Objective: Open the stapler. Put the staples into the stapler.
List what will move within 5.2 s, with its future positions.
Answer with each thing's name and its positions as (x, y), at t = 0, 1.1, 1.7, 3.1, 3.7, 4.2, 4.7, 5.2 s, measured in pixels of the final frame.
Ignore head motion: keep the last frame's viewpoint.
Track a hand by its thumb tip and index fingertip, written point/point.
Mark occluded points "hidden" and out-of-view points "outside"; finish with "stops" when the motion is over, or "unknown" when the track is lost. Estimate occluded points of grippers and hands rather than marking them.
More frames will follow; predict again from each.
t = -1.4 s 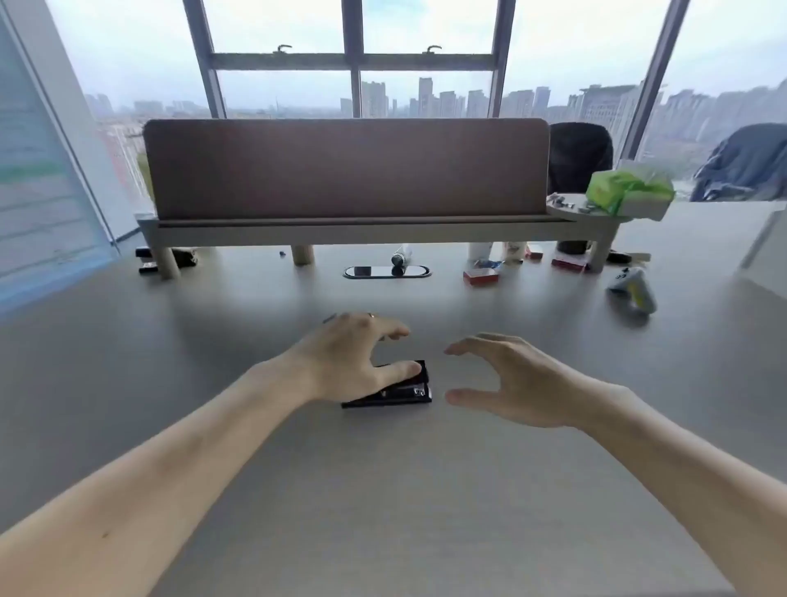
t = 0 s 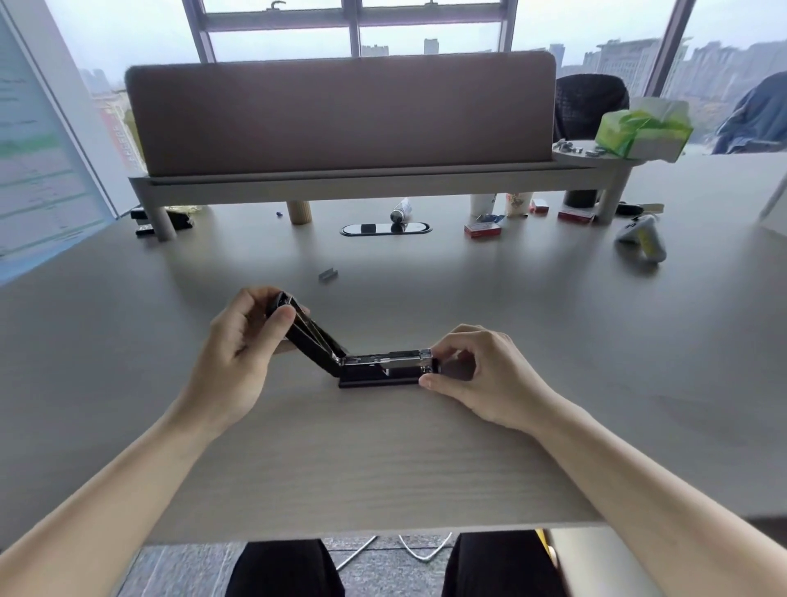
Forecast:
silver strip of staples: (328, 275) (328, 275) (328, 275) (393, 316) (395, 317) (402, 345) (406, 351) (410, 353)
left hand: (290, 307)/(290, 309) (341, 375)/(336, 358) (332, 292)/(320, 284) (395, 329)/(396, 314) (387, 325)/(383, 319) (394, 349)/(394, 346) (394, 354)/(397, 352) (402, 361)/(405, 355)
right hand: (421, 380)/(429, 367) (421, 381)/(428, 371) (443, 312)/(441, 317) (408, 314)/(406, 322) (412, 373)/(426, 354) (417, 365)/(429, 354) stops

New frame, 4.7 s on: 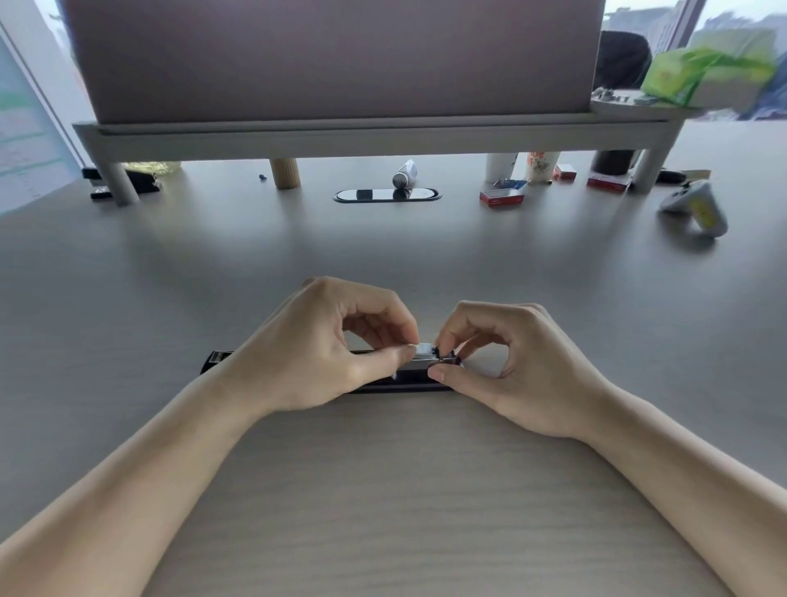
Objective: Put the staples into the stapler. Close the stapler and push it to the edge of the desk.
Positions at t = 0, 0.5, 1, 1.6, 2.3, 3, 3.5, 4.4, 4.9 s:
black stapler: (396, 377) (397, 376) (398, 368) (396, 364) (374, 366) (404, 362) (433, 362) (376, 325) (345, 214)
left hand: (404, 352)/(408, 350) (415, 363)/(419, 355) (405, 369)/(398, 360) (410, 376)/(394, 343) (317, 345)/(326, 289) (453, 276)/(404, 334) (420, 294)/(413, 330) (370, 342)/(337, 320) (339, 224)/(322, 210)
right hand: (434, 366)/(446, 356) (434, 365)/(447, 356) (437, 365)/(451, 356) (434, 365)/(447, 334) (430, 368)/(435, 319) (434, 365)/(441, 302) (437, 385)/(443, 276) (455, 394)/(446, 309) (403, 307)/(400, 258)

